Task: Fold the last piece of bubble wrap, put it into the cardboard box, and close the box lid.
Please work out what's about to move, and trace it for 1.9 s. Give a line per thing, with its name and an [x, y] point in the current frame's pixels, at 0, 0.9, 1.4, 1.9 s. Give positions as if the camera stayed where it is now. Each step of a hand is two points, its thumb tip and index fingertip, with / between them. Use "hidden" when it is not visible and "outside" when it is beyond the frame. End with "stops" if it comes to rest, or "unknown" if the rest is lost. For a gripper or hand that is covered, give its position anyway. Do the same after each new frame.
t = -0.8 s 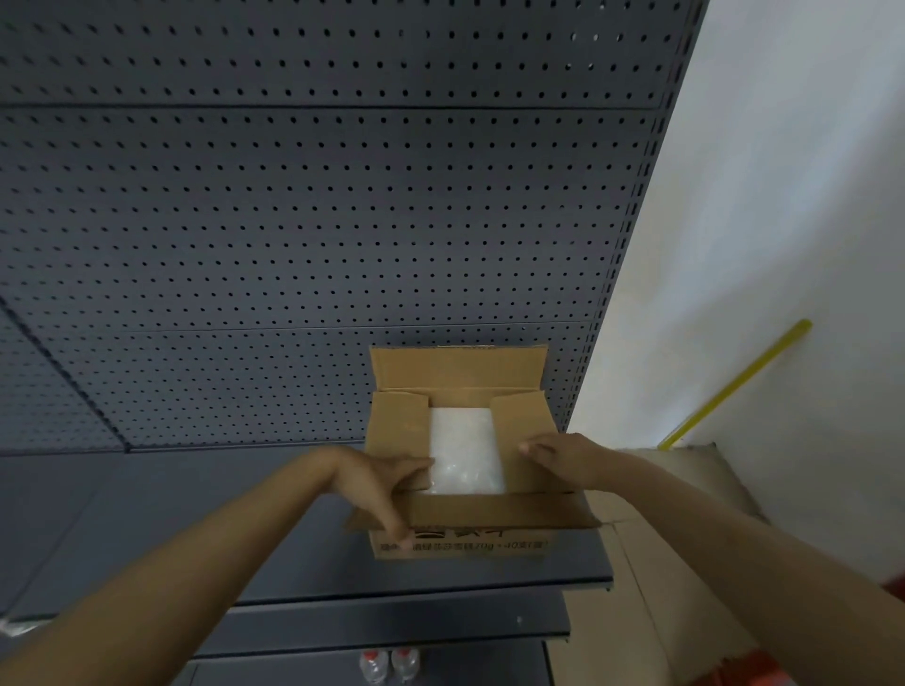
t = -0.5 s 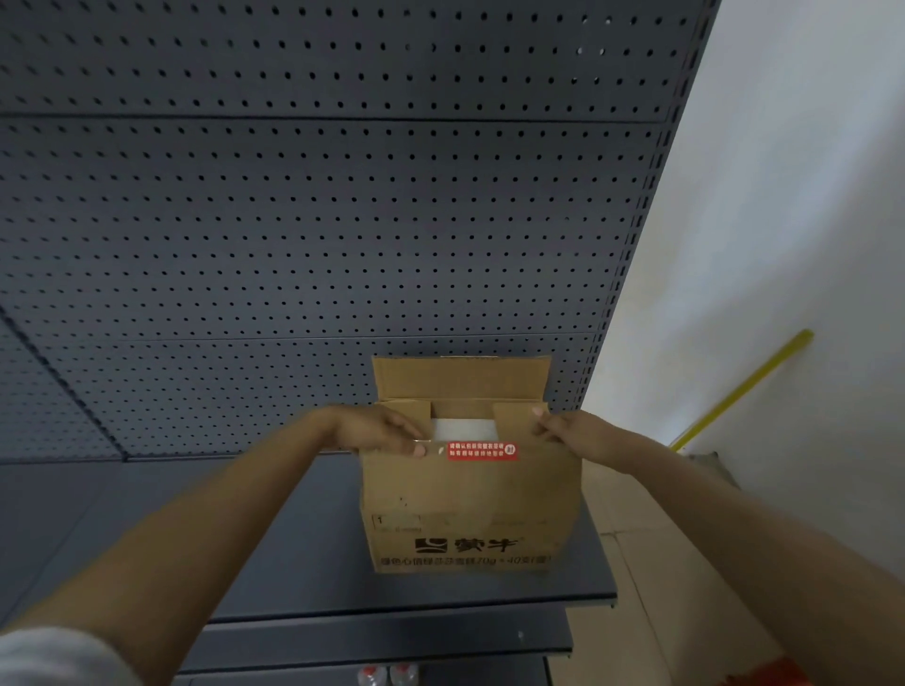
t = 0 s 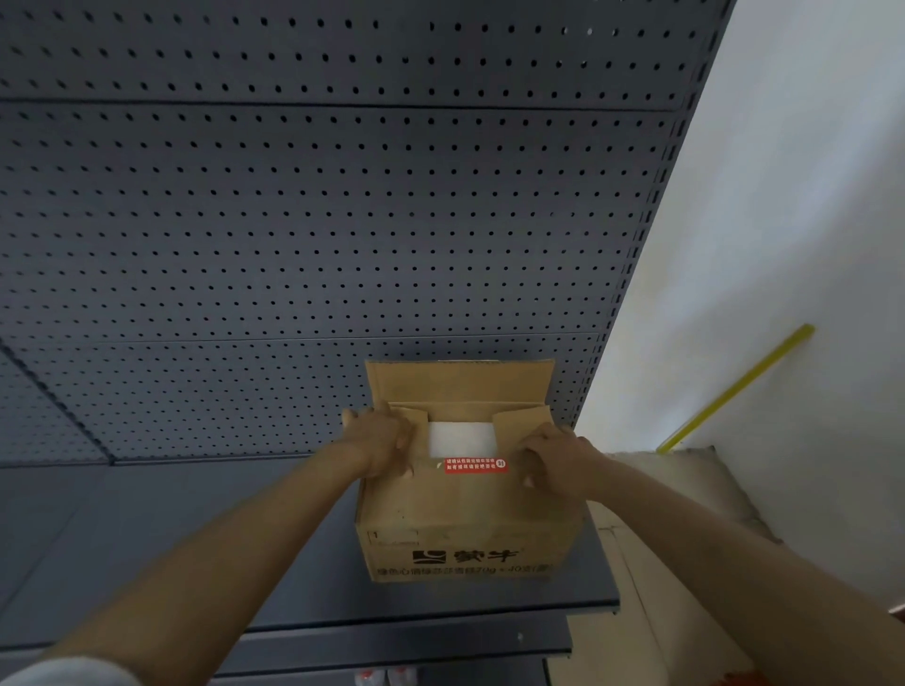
left hand: [412, 472]/[398, 449] [412, 459]/[428, 419] [403, 473]/[422, 434] [391, 457]/[410, 415]
right hand: [524, 478]/[520, 443] [506, 475]/[498, 410] [512, 476]/[491, 437] [510, 471]/[501, 432]

